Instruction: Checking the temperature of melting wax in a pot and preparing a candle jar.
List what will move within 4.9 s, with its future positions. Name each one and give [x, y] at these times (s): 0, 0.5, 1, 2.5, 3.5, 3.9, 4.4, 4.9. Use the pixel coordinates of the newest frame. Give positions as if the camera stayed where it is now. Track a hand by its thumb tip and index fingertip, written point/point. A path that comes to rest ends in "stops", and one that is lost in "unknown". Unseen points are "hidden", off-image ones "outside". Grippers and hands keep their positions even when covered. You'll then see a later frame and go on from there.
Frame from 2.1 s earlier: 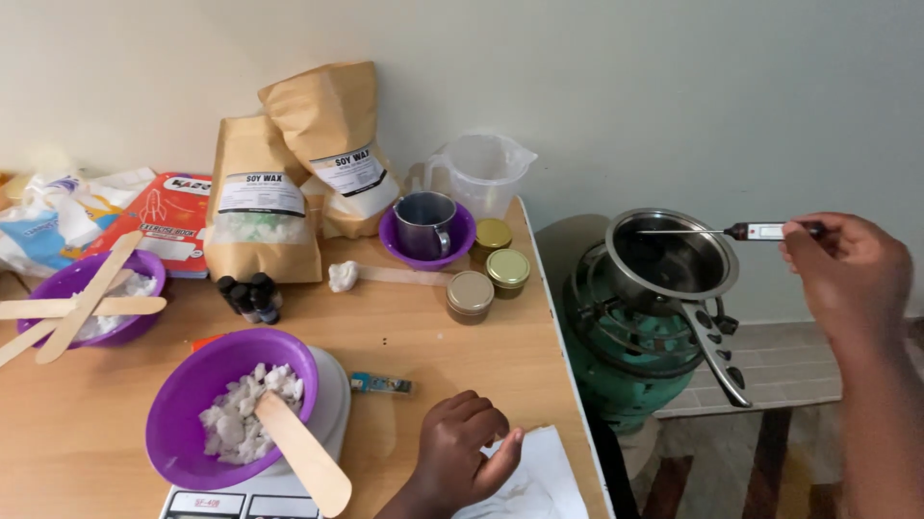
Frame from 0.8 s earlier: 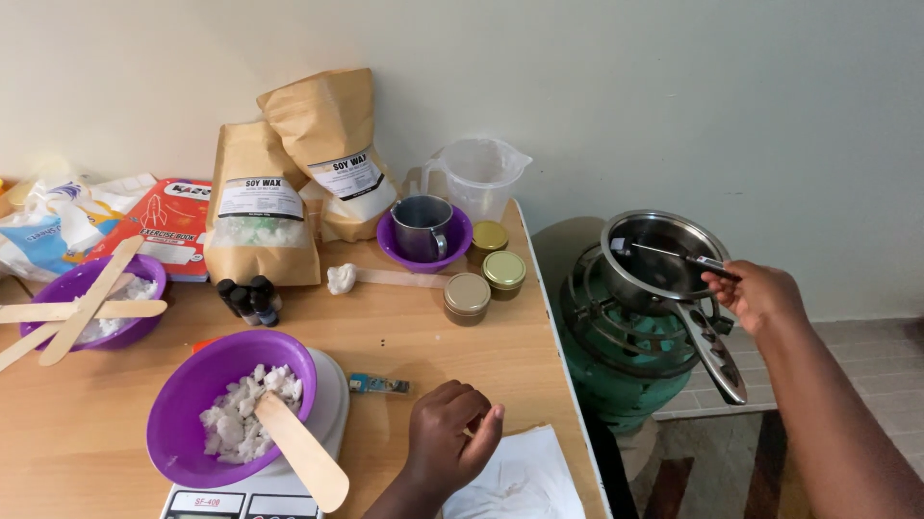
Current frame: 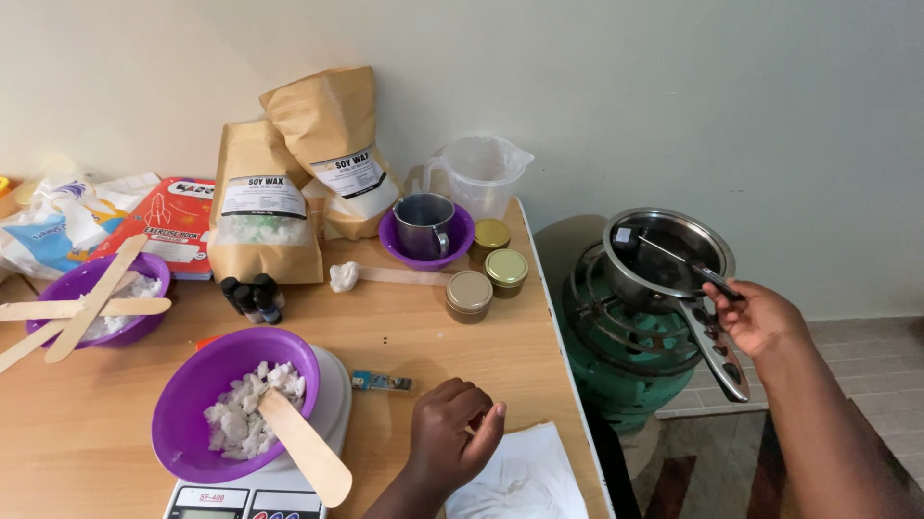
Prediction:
digital probe thermometer: [699, 270] [704, 273] [720, 249] [688, 235] [694, 244] [703, 243] [705, 239] [701, 253]
right hand: [728, 285]/[736, 286] [733, 290]/[738, 290] [745, 252]/[739, 254] [706, 228]/[705, 230] [699, 240]/[701, 244] [715, 237]/[714, 241] [730, 233]/[728, 237] [709, 246]/[711, 251]

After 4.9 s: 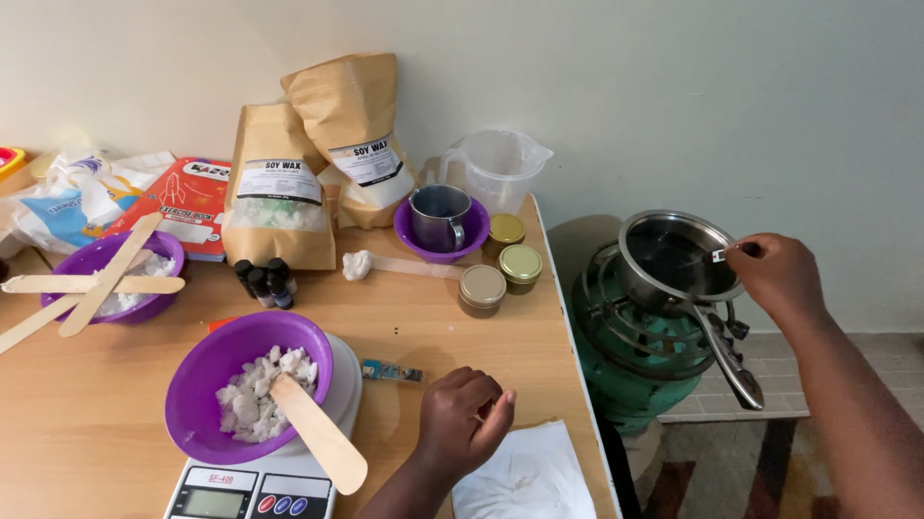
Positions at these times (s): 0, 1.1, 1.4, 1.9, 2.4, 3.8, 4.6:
digital probe thermometer: [718, 255] [817, 275] [719, 351] [578, 397] [579, 402] [583, 400] [585, 398]
left hand: [509, 389]/[494, 415] [517, 395]/[502, 417] [542, 414]/[517, 427] [548, 468]/[525, 458] [548, 461]/[524, 455] [547, 456]/[523, 459] [549, 453]/[524, 456]
right hand: [727, 248]/[728, 254] [851, 287]/[852, 285] [744, 369]/[742, 367] [612, 405]/[602, 401] [614, 406]/[604, 405] [617, 403]/[608, 402] [619, 402]/[611, 404]

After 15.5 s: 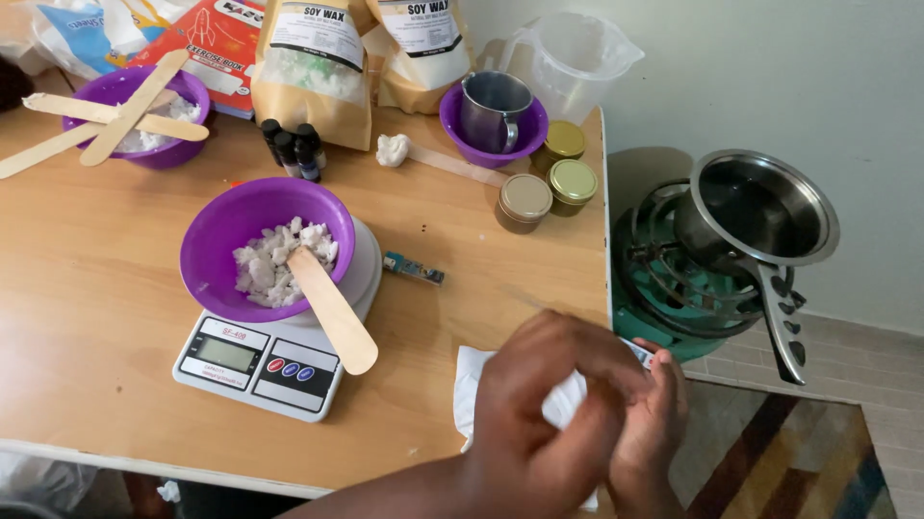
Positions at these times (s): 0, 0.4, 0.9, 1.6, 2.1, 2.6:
digital probe thermometer: [637, 353] [820, 376] [822, 218] [774, 214] [794, 225] [794, 229]
left hand: [614, 366]/[636, 397] [573, 301]/[593, 300] [590, 348]/[603, 350] stops
right hand: [639, 375]/[644, 357] [868, 430]/[887, 414] [854, 214]/[849, 218] [807, 213]/[806, 220] [830, 240]/[834, 245] [821, 244]/[830, 248]

